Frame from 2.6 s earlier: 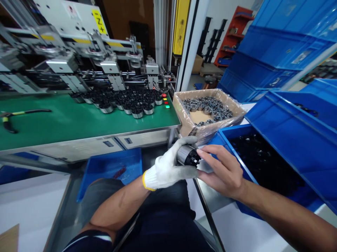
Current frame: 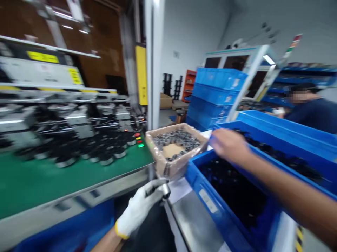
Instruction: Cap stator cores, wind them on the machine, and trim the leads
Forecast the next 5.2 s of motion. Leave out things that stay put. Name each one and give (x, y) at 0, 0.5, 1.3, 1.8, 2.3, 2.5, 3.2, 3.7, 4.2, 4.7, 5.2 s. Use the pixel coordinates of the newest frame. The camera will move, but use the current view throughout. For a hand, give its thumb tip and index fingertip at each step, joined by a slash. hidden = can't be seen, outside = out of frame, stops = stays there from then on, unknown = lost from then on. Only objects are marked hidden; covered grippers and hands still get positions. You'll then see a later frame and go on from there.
steel stator core: (164, 190) (143, 190) (164, 203) (161, 204) (156, 199) (158, 202) (164, 200) (166, 201) (166, 203) (163, 204) (162, 205)
black plastic pronged end cap: hidden hidden (173, 204) (170, 206) (166, 201) (166, 206) (172, 206) stops
left hand: (166, 191)/(168, 185) (149, 200)/(149, 179) (182, 227)/(170, 184) (179, 232)/(168, 185) (162, 217)/(164, 180) (163, 223)/(165, 180) (171, 223)/(168, 181) (177, 221)/(170, 184) (175, 224)/(168, 186) (169, 218)/(165, 184) (171, 220)/(165, 183)

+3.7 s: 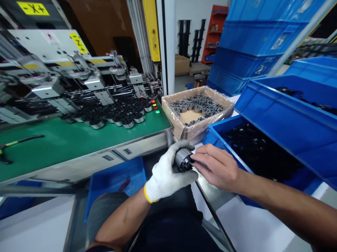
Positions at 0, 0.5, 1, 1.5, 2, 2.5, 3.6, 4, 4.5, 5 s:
steel stator core: (182, 159) (182, 160) (179, 161) (179, 161) (175, 167) (181, 166) (175, 170) (179, 167) (179, 169) (175, 171)
black plastic pronged end cap: (187, 164) (189, 164) (187, 164) (188, 163) (183, 170) (185, 170) (182, 173) (184, 171) (184, 170) (181, 172)
left hand: (193, 175)/(186, 145) (191, 177)/(184, 147) (185, 172)/(181, 144) (187, 174)/(181, 144) (181, 180)/(178, 146) (189, 176)/(184, 153) (183, 179)/(177, 155) (185, 182)/(182, 154) (185, 179)/(184, 159) (180, 179)/(180, 160)
right hand: (196, 160)/(190, 161) (197, 160)/(189, 157) (190, 168)/(184, 155) (190, 168)/(185, 155) (189, 166)/(188, 161) (195, 171)/(189, 167) (188, 169)/(185, 167) (191, 170)/(187, 168) (193, 169)/(186, 166) (193, 175)/(183, 172)

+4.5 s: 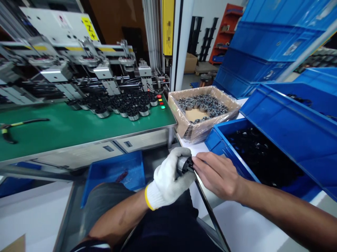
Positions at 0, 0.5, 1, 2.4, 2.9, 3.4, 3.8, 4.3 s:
steel stator core: (182, 165) (179, 166) (181, 161) hidden (191, 155) (190, 161) (193, 155) (192, 156)
black plastic pronged end cap: (189, 165) (185, 167) (187, 165) hidden (195, 149) (192, 152) (195, 147) (194, 148)
left hand: (189, 174)/(188, 155) (183, 174)/(184, 155) (187, 181)/(187, 148) unknown
right hand: (198, 165)/(192, 162) (198, 171)/(188, 167) (193, 163)/(191, 162) (205, 156)/(203, 156) (194, 162)/(193, 149) (197, 164)/(196, 147) (199, 160)/(199, 144) (201, 156)/(197, 148)

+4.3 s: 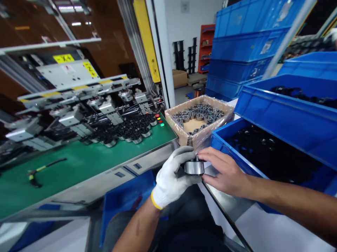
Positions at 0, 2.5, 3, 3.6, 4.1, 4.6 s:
steel stator core: hidden hidden (180, 146) (175, 158) (180, 161) (184, 163)
black plastic end cap: hidden hidden (235, 131) (191, 161) (189, 163) (193, 165)
left hand: (201, 177)/(195, 153) (201, 124)/(202, 122) (181, 146)/(184, 132) (177, 171)/(173, 149) (187, 173)/(186, 145) (194, 176)/(186, 144)
right hand: (203, 166)/(196, 159) (235, 148)/(235, 148) (227, 134)/(229, 125) (195, 166)/(190, 150) (193, 170)/(190, 153) (193, 170)/(194, 159)

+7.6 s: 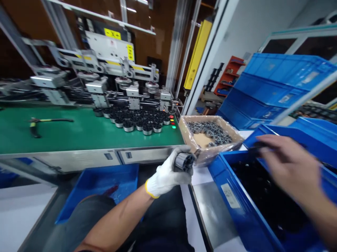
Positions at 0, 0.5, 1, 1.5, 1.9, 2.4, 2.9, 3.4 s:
steel stator core: (184, 161) (198, 175) (196, 174) (194, 173) (196, 174) (203, 176) (210, 178) (206, 181)
black plastic pronged end cap: (256, 150) (208, 178) (205, 179) (204, 178) (204, 176) (208, 177) (211, 177) (207, 172)
left hand: (191, 183)/(189, 150) (212, 195)/(203, 162) (206, 193)/(202, 163) (201, 188)/(200, 163) (204, 185)/(203, 164) unknown
right hand: (262, 148)/(256, 144) (215, 187)/(213, 170) (213, 186)/(211, 173) (209, 185)/(209, 171) (206, 185)/(205, 170) (223, 181)/(227, 163) (222, 180)/(226, 164) (212, 184)/(215, 172)

